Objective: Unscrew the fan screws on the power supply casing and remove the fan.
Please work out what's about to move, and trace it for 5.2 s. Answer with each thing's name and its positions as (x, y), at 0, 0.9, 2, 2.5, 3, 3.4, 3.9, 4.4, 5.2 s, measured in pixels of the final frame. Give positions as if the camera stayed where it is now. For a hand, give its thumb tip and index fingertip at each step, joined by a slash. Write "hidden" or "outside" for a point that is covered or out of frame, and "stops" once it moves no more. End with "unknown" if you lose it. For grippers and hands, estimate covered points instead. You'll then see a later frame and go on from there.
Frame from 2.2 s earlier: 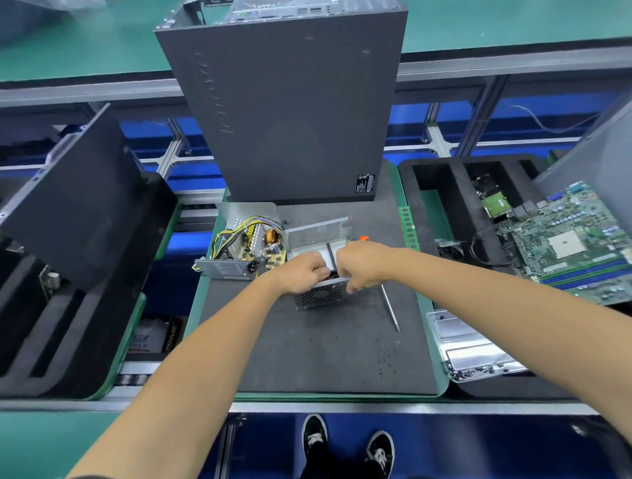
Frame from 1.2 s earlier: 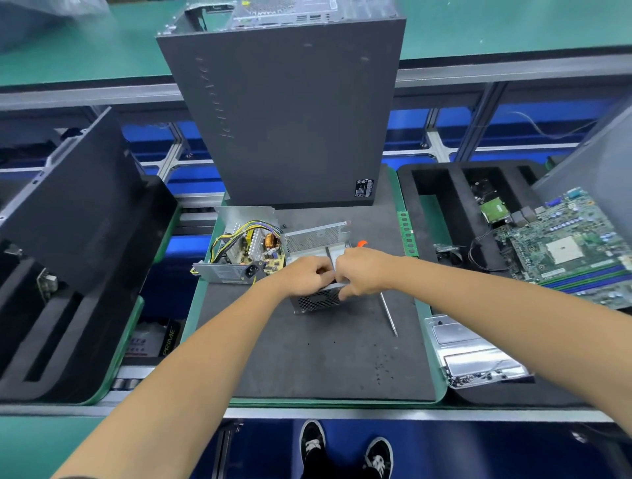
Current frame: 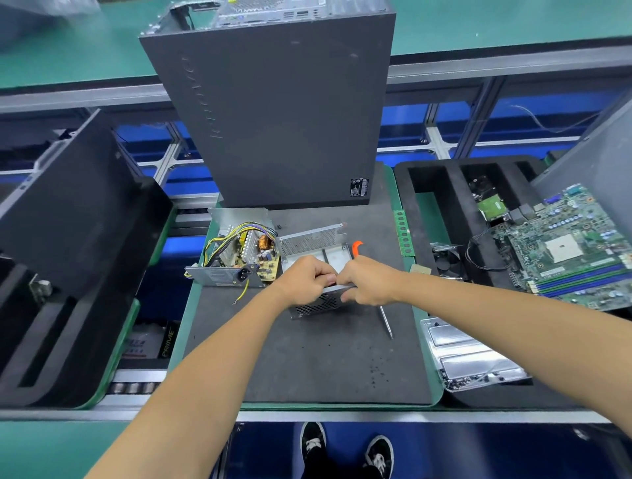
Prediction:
silver power supply casing with honeycomb grille: (315, 270) (317, 269) (317, 270) (316, 270) (312, 270) (312, 272) (321, 275) (313, 255) (312, 253)
orange and black screwdriver: (359, 254) (359, 254) (359, 254) (359, 254) (359, 254) (359, 254) (359, 254) (359, 254) (305, 135)
left hand: (328, 275)/(318, 286) (349, 287)/(343, 292) (341, 283)/(325, 283) (337, 281)/(334, 287) (338, 279)/(331, 286) (338, 279)/(329, 288) (328, 243)/(332, 245) (308, 230)/(318, 232) (305, 225)/(316, 225)
right hand: (344, 295)/(362, 285) (354, 292)/(361, 290) (361, 292)/(367, 290) (339, 296)/(362, 291) (341, 291)/(356, 291) (339, 292)/(355, 293) (326, 242)/(340, 251) (363, 238)/(381, 241) (305, 93)/(327, 85)

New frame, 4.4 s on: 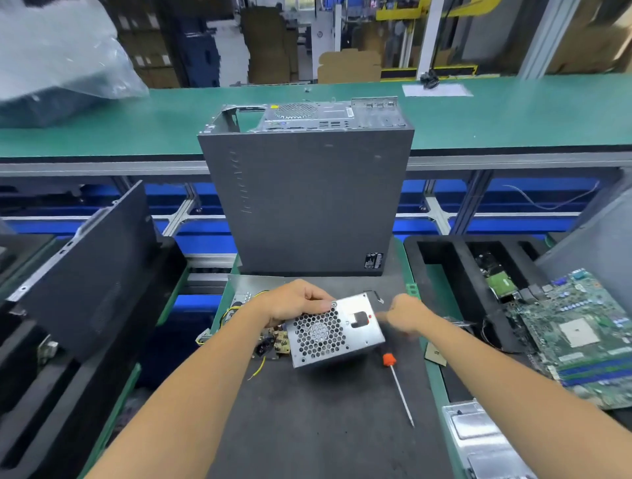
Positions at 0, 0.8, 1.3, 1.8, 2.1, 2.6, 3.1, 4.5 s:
orange and black screwdriver: (387, 355) (348, 237) (330, 251) (337, 260) (337, 263) (336, 261) (324, 262) (326, 268)
right hand: (382, 314)/(400, 320) (343, 195)/(362, 190) (328, 218)/(344, 204) (335, 227)/(350, 211) (332, 232)/(347, 214) (323, 234)/(336, 219) (300, 230)/(327, 228) (340, 243)/(321, 234)

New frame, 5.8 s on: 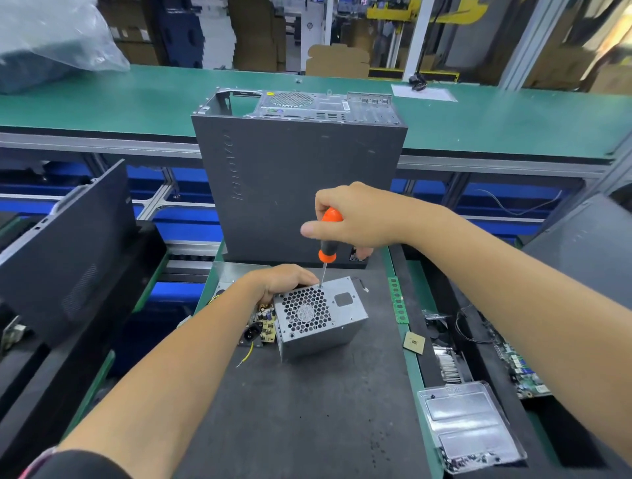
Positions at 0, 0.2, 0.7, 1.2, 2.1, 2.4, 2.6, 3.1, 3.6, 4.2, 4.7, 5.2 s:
silver power supply casing with honeycomb grille: (319, 317) (320, 318) (322, 323) (321, 327) (319, 326) (318, 330) (317, 327) (315, 326) (322, 330) (319, 341) (316, 360) (320, 363)
orange and black screwdriver: (328, 252) (334, 247) (347, 244) (369, 226) (367, 324) stops
small black cooling fan: hidden hidden hidden hidden hidden hidden hidden hidden hidden (289, 290) (270, 280) (257, 259)
left hand: (315, 286)/(317, 295) (318, 291)/(321, 302) (327, 282)/(326, 302) (325, 299)/(327, 304) (326, 298)/(327, 301) (328, 295)/(324, 302) (327, 291)/(327, 299) (325, 287)/(320, 299) (308, 306)/(321, 307) (291, 273)/(297, 262) (269, 289)/(275, 283) (274, 280)/(280, 277)
right hand: (304, 232)/(324, 227) (340, 241)/(329, 223) (354, 228)/(350, 219) (371, 228)/(382, 213) (372, 273)/(374, 277) (320, 293)/(319, 286) (315, 289)/(318, 284) (317, 285)/(325, 289) (322, 292)/(329, 293) (321, 329)/(329, 324) (354, 380)/(334, 375) (330, 308)/(333, 315)

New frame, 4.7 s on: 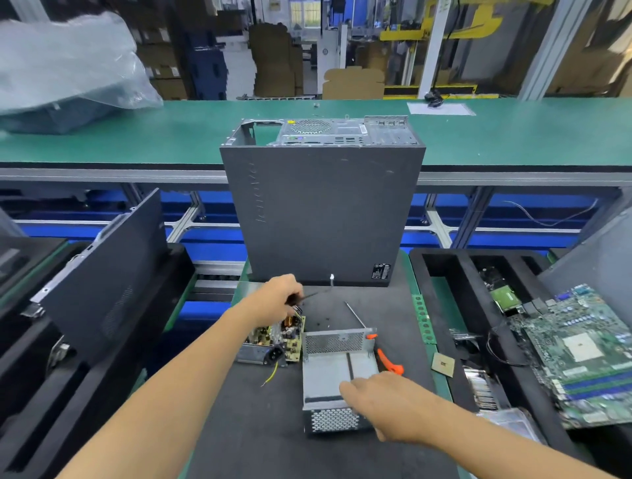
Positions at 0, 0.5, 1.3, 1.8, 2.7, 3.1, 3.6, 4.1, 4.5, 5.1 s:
silver power supply casing with honeycomb grille: (341, 380) (345, 383) (345, 383) (345, 383) (346, 381) (363, 360) (360, 341) (367, 336) stops
orange and black screwdriver: (375, 343) (375, 343) (375, 343) (375, 343) (379, 289) (420, 284) (433, 303) (433, 317) (464, 333) (513, 381)
small black cooling fan: (293, 299) (280, 279) (327, 291) stops
left hand: (292, 308)/(298, 302) (297, 299)/(303, 296) (334, 301)/(345, 302) (315, 282)/(315, 288) (327, 332)/(332, 333) (341, 312)/(349, 315) (343, 301)/(346, 301) (345, 322)/(346, 323) (330, 335)/(331, 343) (340, 338)/(344, 344)
right hand: (381, 402)/(360, 397) (353, 328)/(356, 334) (365, 304)/(357, 314) (341, 309)/(340, 317) (374, 332)/(388, 327) (404, 322)/(413, 321) (413, 342)/(419, 339) (404, 340)/(412, 337) (412, 339)/(422, 342) (428, 369)/(439, 369)

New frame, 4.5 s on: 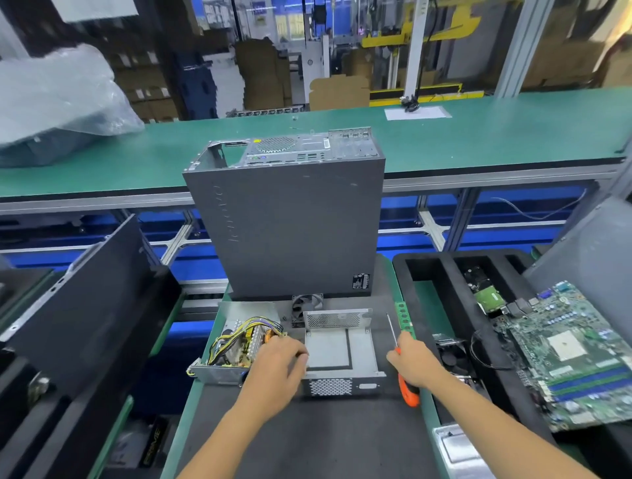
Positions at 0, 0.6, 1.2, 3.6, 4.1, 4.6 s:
orange and black screwdriver: (401, 359) (410, 385) (432, 353) hidden hidden hidden
left hand: (304, 354)/(306, 362) (316, 356)/(321, 362) (304, 304)/(309, 309) unknown
right hand: (393, 351)/(402, 353) (409, 381)/(420, 381) (428, 343)/(439, 354) unknown

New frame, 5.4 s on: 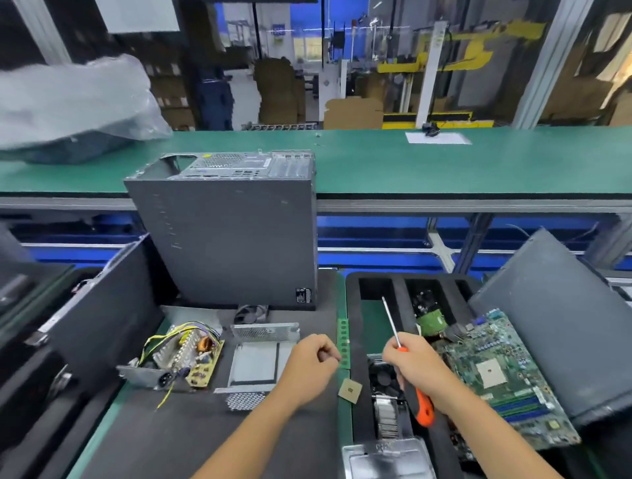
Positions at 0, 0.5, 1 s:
orange and black screwdriver: (406, 359) (404, 361) (343, 409)
left hand: (326, 359)/(339, 361) (324, 355)/(334, 356) (280, 423)/(283, 421)
right hand: (388, 354)/(392, 359) (384, 356)/(388, 360) (332, 387)/(337, 386)

